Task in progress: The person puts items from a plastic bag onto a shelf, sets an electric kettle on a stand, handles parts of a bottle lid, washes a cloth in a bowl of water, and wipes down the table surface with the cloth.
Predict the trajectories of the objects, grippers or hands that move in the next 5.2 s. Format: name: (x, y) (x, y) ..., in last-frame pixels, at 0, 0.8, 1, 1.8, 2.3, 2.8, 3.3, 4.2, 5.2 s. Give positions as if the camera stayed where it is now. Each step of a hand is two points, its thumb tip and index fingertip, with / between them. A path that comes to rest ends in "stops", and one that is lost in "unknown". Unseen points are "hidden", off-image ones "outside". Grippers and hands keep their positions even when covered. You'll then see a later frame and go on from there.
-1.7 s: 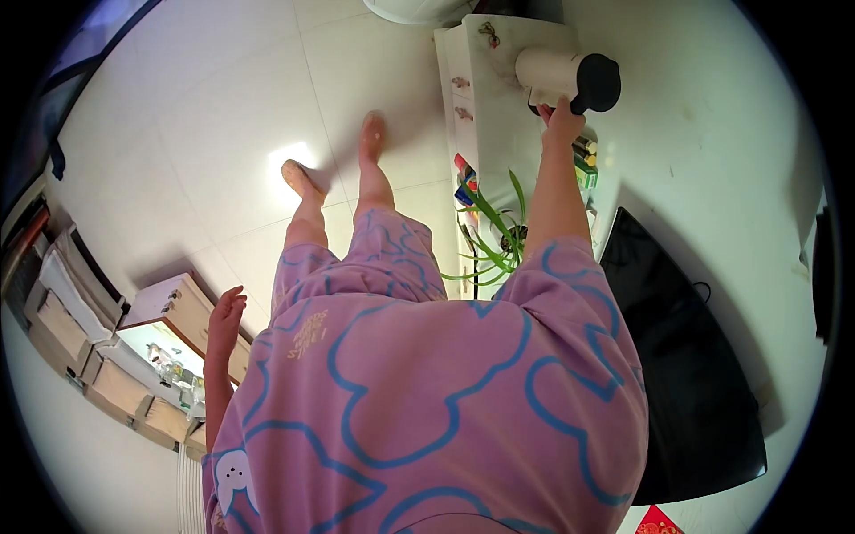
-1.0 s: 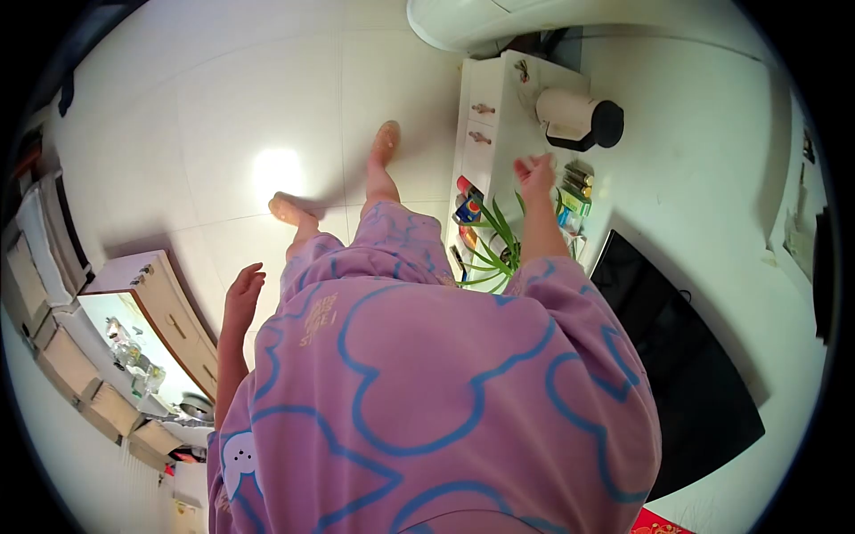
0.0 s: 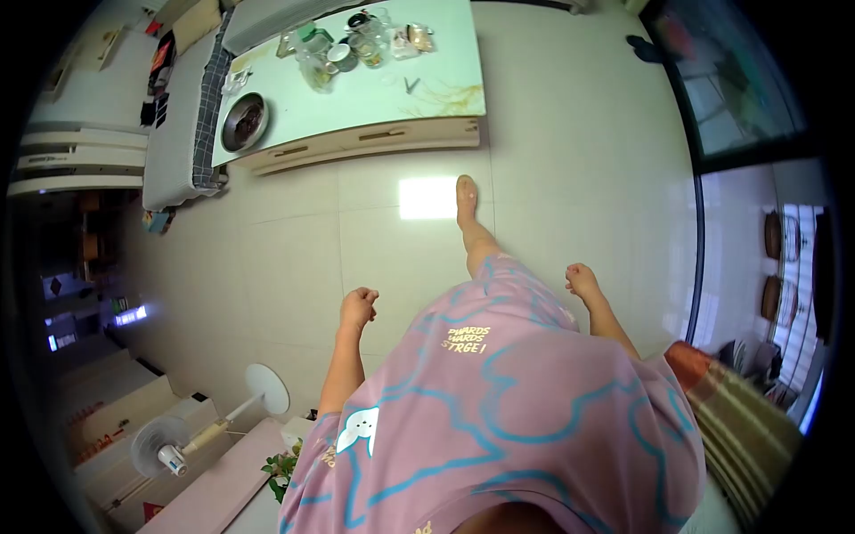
left hand: (376, 292)/(377, 294) (270, 138)/(271, 139) (267, 68)/(267, 63) (320, 32)/(321, 28) (321, 34)/(319, 30) (318, 22)/(312, 25) (297, 30)/(314, 18) (307, 37)/(318, 22) (301, 38)/(321, 24)
right hand: (566, 271)/(566, 271) (352, 71)/(360, 77) (328, 64)/(333, 72) (326, 36)/(315, 34) (329, 36)/(319, 32) (329, 37)/(315, 38) (329, 38)/(316, 37) (330, 45)/(314, 45) (313, 90)/(311, 87)

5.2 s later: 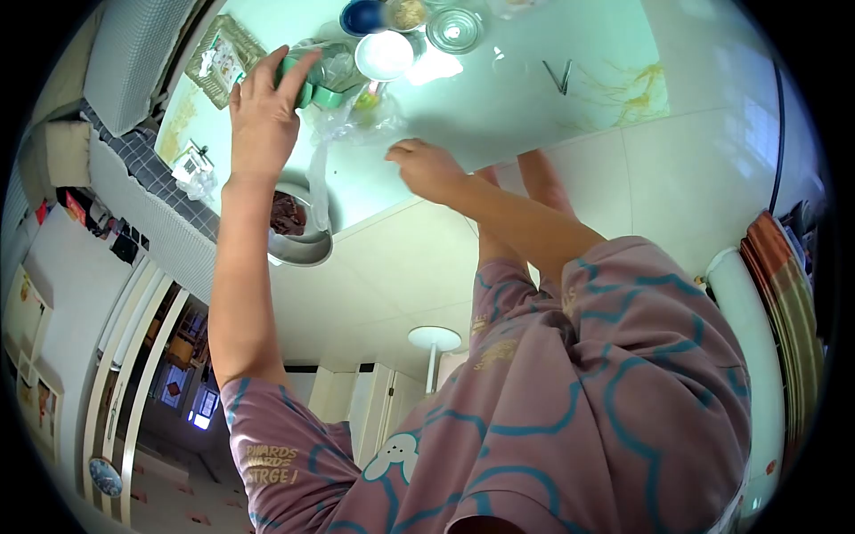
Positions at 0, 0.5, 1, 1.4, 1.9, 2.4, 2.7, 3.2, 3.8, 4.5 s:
green bottle lid with handle: (293, 81) (290, 81) (247, 91) (233, 229) (275, 447) (283, 503) (279, 494) (280, 511) (278, 492) (297, 494)
clear sealing ring: (498, 64) (498, 64) (504, 64) (508, 112) outside outside outside outside outside outside
left hand: (289, 108)/(310, 47) (305, 105)/(309, 37) (254, 78)/(225, 78) (184, 231)/(242, 174) (219, 442)/(251, 428) (249, 490)/(255, 505) (249, 482)/(251, 495) (246, 484)/(254, 496) (258, 481)/(247, 473) (297, 488)/(270, 469)
right hand: (405, 170)/(389, 162) (501, 86)/(510, 77) (494, 80)/(501, 74) (513, 114)/(520, 110) outside outside outside outside (286, 523)/(275, 491) (312, 520)/(292, 501)

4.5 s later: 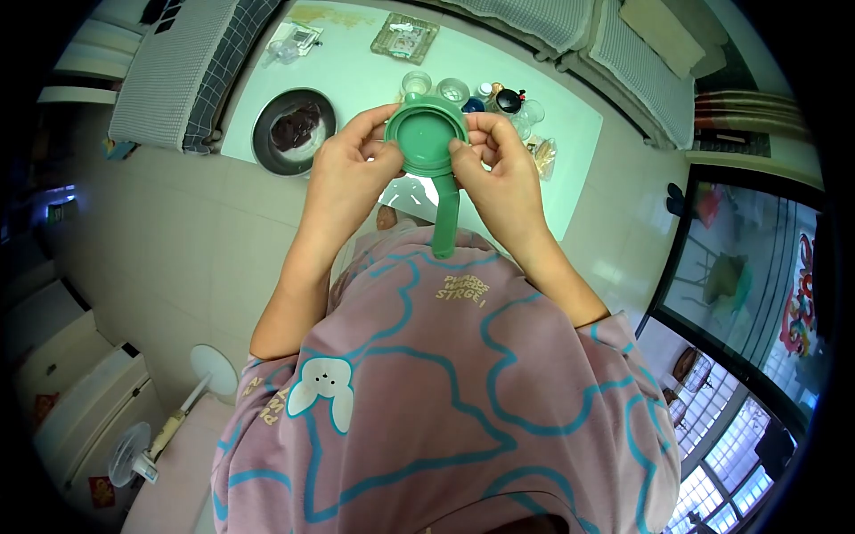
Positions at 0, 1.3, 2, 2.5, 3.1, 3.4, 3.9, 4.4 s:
green bottle lid with handle: (426, 136) (438, 148) (438, 172) (428, 192) (428, 198) (433, 174) (422, 163) (423, 169)
clear sealing ring: (426, 138) (438, 152) (438, 172) (428, 192) (428, 198) (433, 174) hidden hidden
left hand: (394, 143)/(400, 116) (418, 169)/(418, 110) (413, 160)/(412, 141) (403, 182)/(413, 165) (417, 174)/(409, 166) (416, 149)/(412, 142) (429, 184)/(422, 129) (425, 199)/(422, 146)
right hand: (451, 145)/(458, 127) (455, 173)/(458, 125) (458, 154)/(467, 148) (440, 175)/(452, 165) (442, 179)/(449, 170) (475, 139)/(432, 160) (454, 141)/(412, 150) (449, 145)/(416, 126)

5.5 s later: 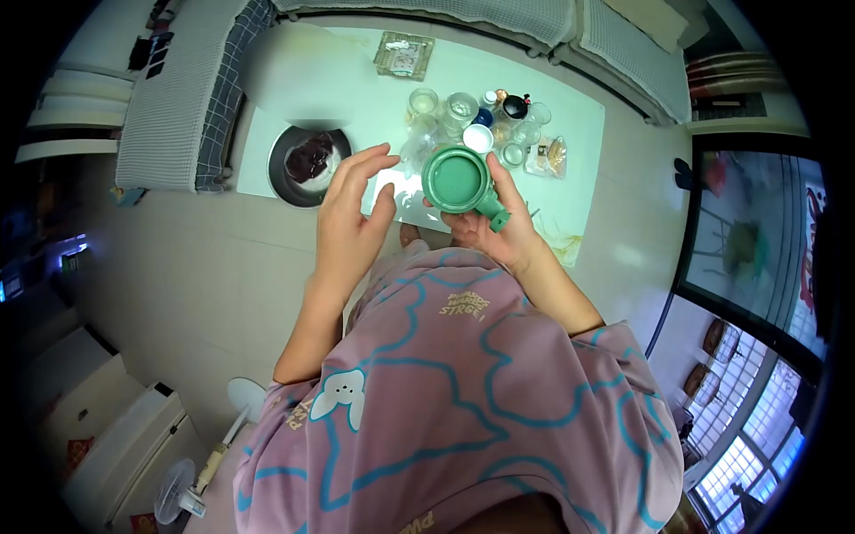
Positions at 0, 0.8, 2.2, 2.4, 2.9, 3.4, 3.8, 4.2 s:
green bottle lid with handle: (456, 179) (471, 107) (473, 102) (472, 104) (476, 106) (468, 108) (467, 109) (473, 105)
left hand: (394, 193)/(401, 163) (424, 155)/(423, 143) (425, 146)/(421, 132) (429, 144)/(424, 129) (446, 142)/(440, 119) (454, 140)/(440, 120) (450, 127)/(442, 99) (455, 127)/(445, 104)
right hand: (491, 155)/(451, 175) (461, 118)/(460, 91) (456, 104)/(466, 94) (459, 92)/(480, 98) (463, 100)/(482, 91) (457, 119)/(455, 90) (453, 121)/(455, 94) (454, 107)/(477, 98)

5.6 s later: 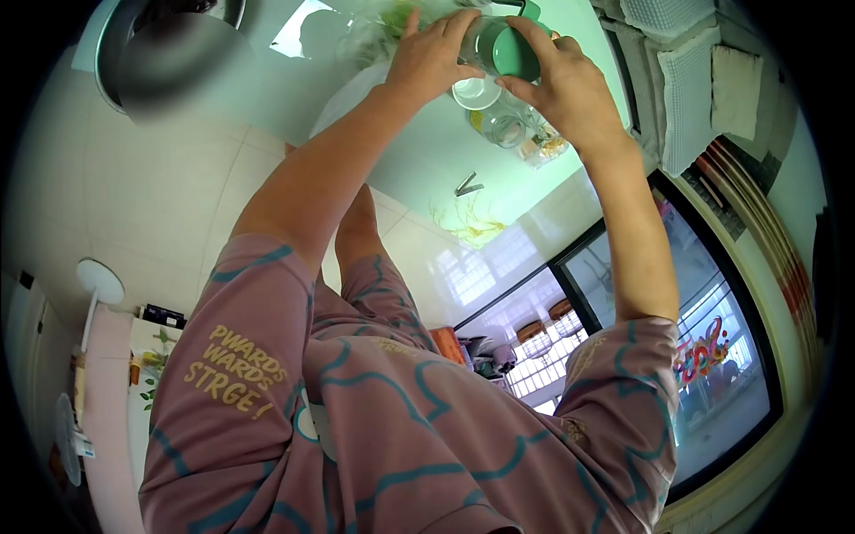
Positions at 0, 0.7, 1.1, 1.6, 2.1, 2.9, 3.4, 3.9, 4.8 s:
metal nail clippers: (466, 187) (466, 187) (470, 188) (424, 208) (424, 233) (426, 226) (527, 171) stops
large metal bowl: (167, 48) (167, 48) (167, 48) (167, 48) (167, 48) (167, 48) (167, 48) (146, 27) (161, 22)
dark brown cloth: hidden hidden hidden (178, 1) (178, 1) (178, 1) (178, 1) (178, 1) (143, 23)
left hand: (479, 70)/(472, 12) (470, 64)/(476, 11) (283, 256)/(284, 242) (355, 232)/(357, 228) (395, 228)/(393, 223) (436, 243)/(441, 216) (302, 193)/(306, 182) (137, 65)/(141, 62) (145, 36)/(173, 25)
right hand: (507, 81)/(507, 20) (503, 91)/(552, 56) (466, 195)/(473, 196) (434, 209)/(429, 208) (428, 239)/(425, 235) (471, 215)/(456, 215) (490, 177)/(483, 176) (158, 85)/(162, 84) (113, 66)/(115, 49)

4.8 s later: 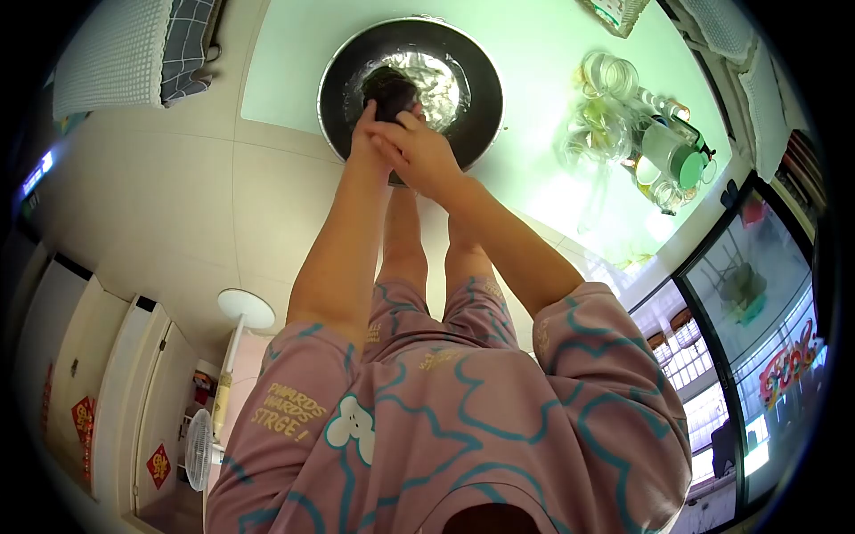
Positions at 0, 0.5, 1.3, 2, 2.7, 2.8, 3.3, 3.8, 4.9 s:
dark brown cloth: (390, 96) (396, 102) (398, 118) (423, 76) (409, 127) (412, 140) (419, 115) (405, 113) (407, 94)
left hand: (378, 105)/(406, 99) (361, 123)/(356, 115) (360, 117)/(391, 110) (407, 105)/(401, 77) (389, 102)/(400, 97) (395, 111)/(403, 101) (390, 91)/(402, 94) (402, 88)/(410, 83) (410, 85)/(409, 71)
right hand: (385, 141)/(375, 121) (450, 113)/(440, 87) (368, 165)/(372, 157) (438, 107)/(434, 70) (417, 162)/(420, 147) (420, 148)/(419, 136) (421, 73)/(425, 83) (421, 80)/(422, 97) (405, 123)/(418, 96)

